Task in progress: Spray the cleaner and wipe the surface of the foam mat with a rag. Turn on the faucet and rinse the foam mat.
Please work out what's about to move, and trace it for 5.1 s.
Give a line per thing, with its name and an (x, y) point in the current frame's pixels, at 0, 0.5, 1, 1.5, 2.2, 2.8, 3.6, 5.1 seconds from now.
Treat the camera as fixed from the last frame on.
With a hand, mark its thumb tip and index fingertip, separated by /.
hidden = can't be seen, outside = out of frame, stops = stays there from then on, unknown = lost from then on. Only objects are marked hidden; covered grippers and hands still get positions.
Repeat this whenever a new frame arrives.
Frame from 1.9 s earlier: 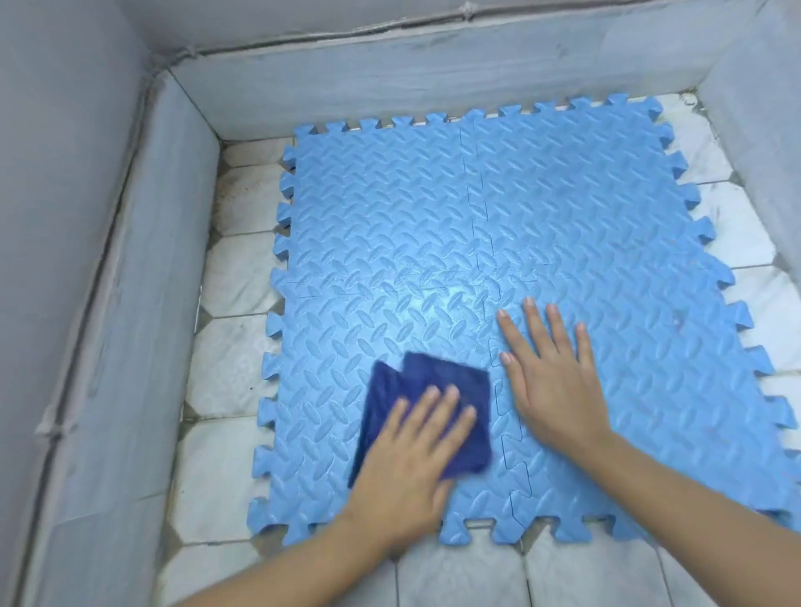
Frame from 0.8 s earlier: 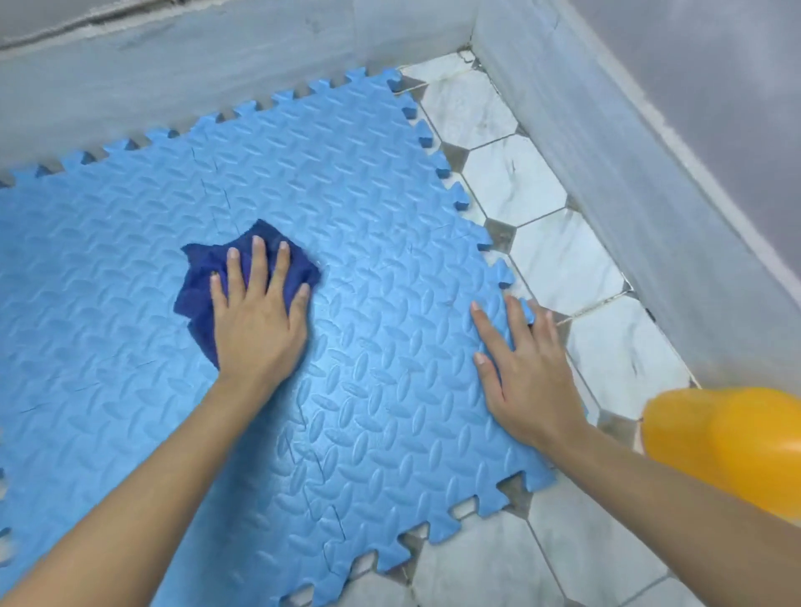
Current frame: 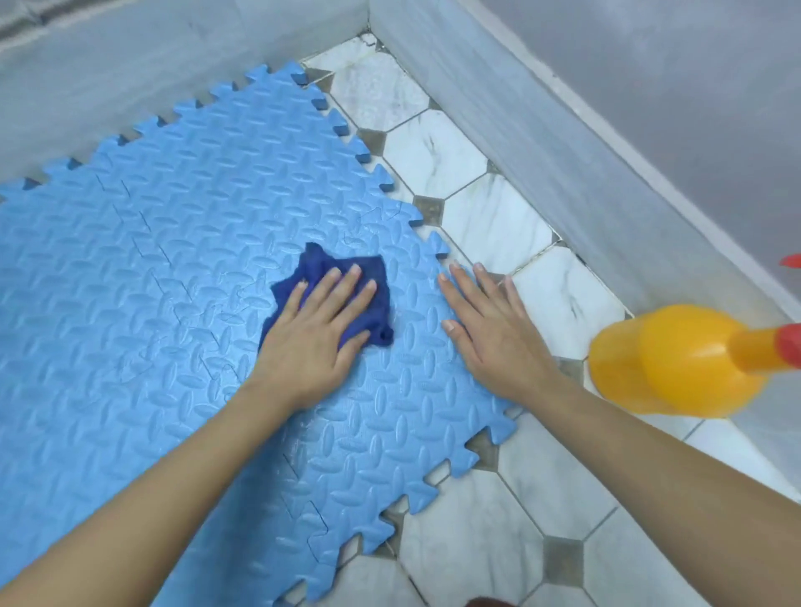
blue interlocking foam mat: (200, 325) (200, 325) (200, 325) (200, 325) (200, 325) (200, 325) (198, 358) outside
dark blue rag: (329, 300) (408, 385) (442, 358) (280, 311) (400, 345) (546, 433) (546, 433) hidden
left hand: (362, 332)/(365, 284) (439, 436)/(453, 383) (491, 410)/(494, 359) (328, 353)/(307, 310) (414, 403)/(434, 353) (633, 493)/(599, 387) outside outside
right hand: (452, 318)/(448, 280) (513, 334)/(500, 298) (522, 328)/(490, 295) (529, 337)/(499, 295) (568, 438)/(564, 383) (668, 501)/(678, 444) (313, 239)/(359, 196) unknown

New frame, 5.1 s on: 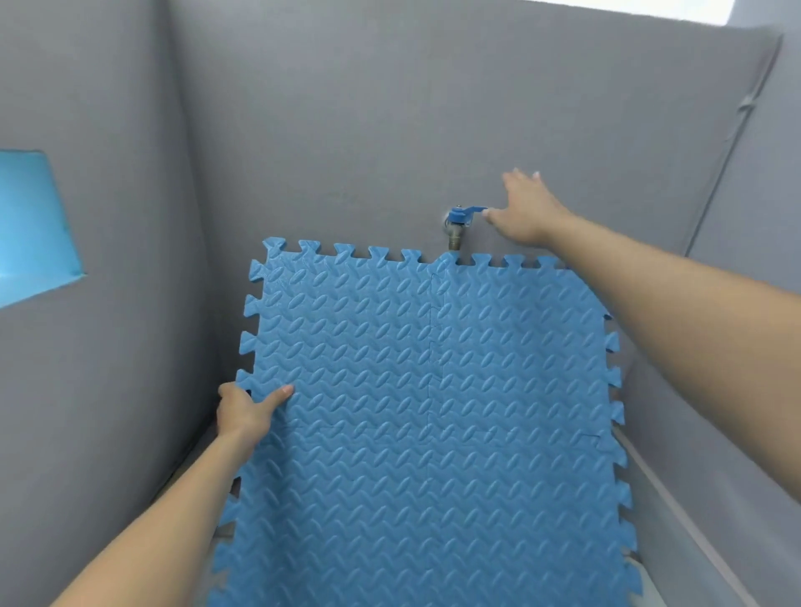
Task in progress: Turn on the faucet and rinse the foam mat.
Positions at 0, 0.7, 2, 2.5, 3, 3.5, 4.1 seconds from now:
blue interlocking foam mat: (429, 436) (436, 441) (450, 442) (443, 450) (434, 452) (453, 444) (423, 445)
left hand: (292, 388)/(237, 390) (299, 386)/(249, 388) (330, 388)/(320, 371) (317, 389)/(307, 373) stops
right hand: (486, 205)/(509, 174) (474, 225)/(487, 212) (478, 329)/(513, 316) (531, 318)/(564, 306) (428, 413)/(422, 379) outside (485, 520)/(468, 478)

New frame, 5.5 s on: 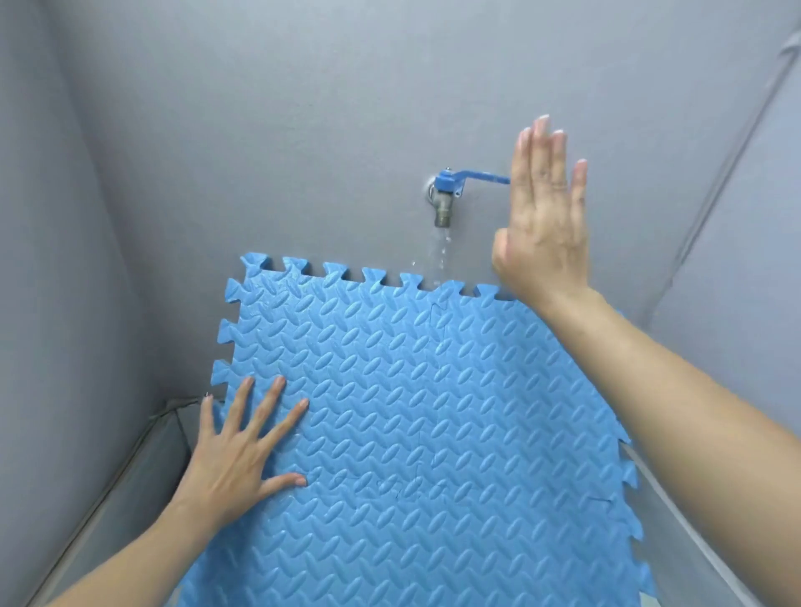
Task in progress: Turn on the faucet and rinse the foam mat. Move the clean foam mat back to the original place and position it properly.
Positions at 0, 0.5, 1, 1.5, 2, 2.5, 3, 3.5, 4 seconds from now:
blue interlocking foam mat: (419, 476) (417, 479) (419, 498) (427, 498) (421, 457) (405, 401) hidden hidden hidden
left hand: (305, 478)/(296, 409) (306, 476)/(292, 402) (303, 475)/(284, 395) (281, 416)/(185, 371) (265, 387)/(201, 371) (92, 391)/outside unknown
right hand: (527, 231)/(539, 138) (504, 235)/(511, 146) (549, 385)/(616, 351) (594, 425)/(622, 445) (596, 407)/(627, 423) (644, 472)/(693, 470) outside unknown

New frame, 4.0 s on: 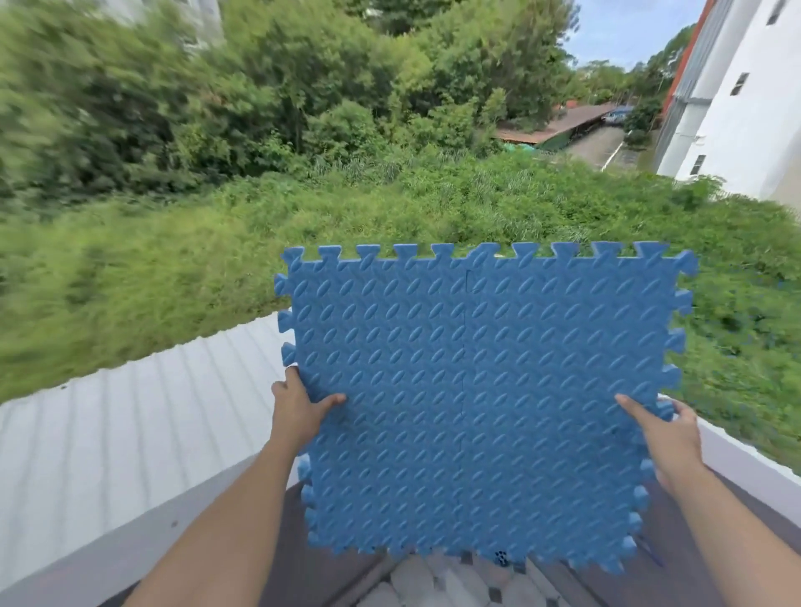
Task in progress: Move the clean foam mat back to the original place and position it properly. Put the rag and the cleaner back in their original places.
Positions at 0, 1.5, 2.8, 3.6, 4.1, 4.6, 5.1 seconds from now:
blue interlocking foam mat: (473, 404) outside outside outside stops
right hand: (619, 392)/(655, 401) outside outside outside outside outside outside

